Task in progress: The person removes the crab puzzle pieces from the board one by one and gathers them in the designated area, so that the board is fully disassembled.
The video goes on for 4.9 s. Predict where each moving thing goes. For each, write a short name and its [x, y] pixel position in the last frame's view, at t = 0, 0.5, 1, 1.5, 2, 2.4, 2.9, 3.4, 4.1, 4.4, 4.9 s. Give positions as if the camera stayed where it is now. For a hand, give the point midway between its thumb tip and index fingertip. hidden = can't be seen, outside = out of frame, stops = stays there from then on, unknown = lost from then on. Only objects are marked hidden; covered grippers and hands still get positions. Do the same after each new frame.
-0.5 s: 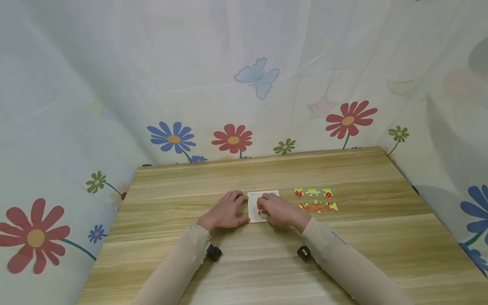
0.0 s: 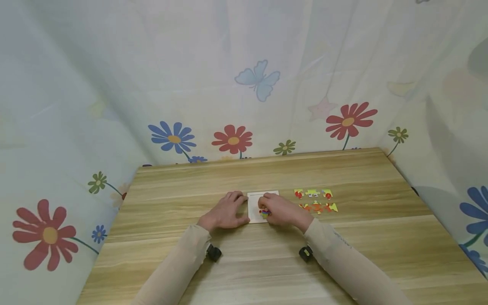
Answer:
purple and green crab belly puzzle piece: [265, 212] [264, 211] [266, 211] [270, 209] [277, 207] [284, 207] [292, 205] [304, 208] [316, 213] [320, 218] [321, 222]
right hand: [259, 212] [259, 212] [259, 211] [264, 210] [272, 208] [277, 206] [284, 205] [295, 210] [310, 212] [312, 216] [314, 220]

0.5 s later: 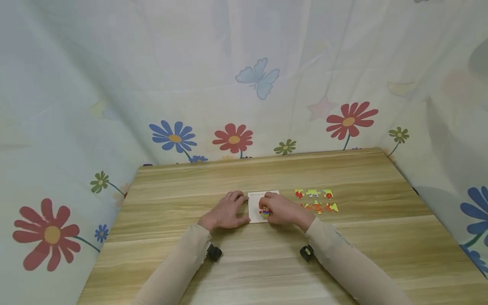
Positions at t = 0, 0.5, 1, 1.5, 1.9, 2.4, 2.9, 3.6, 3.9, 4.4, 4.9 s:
purple and green crab belly puzzle piece: [265, 211] [266, 210] [271, 209] [278, 206] [285, 206] [293, 205] [305, 207] [316, 213] [320, 218] [322, 222] [322, 223]
right hand: [259, 212] [260, 211] [265, 209] [272, 207] [277, 206] [284, 205] [296, 209] [310, 212] [313, 216] [315, 220] [314, 223]

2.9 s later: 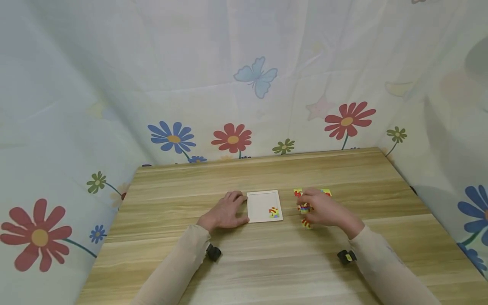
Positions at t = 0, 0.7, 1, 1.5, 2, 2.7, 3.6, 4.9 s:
purple and green crab belly puzzle piece: [304, 208] [315, 213] [320, 218] [321, 222] [321, 223] [322, 224] hidden [318, 227]
right hand: [295, 209] [310, 212] [312, 216] [314, 220] [314, 223] [313, 224] [302, 216] [273, 205]

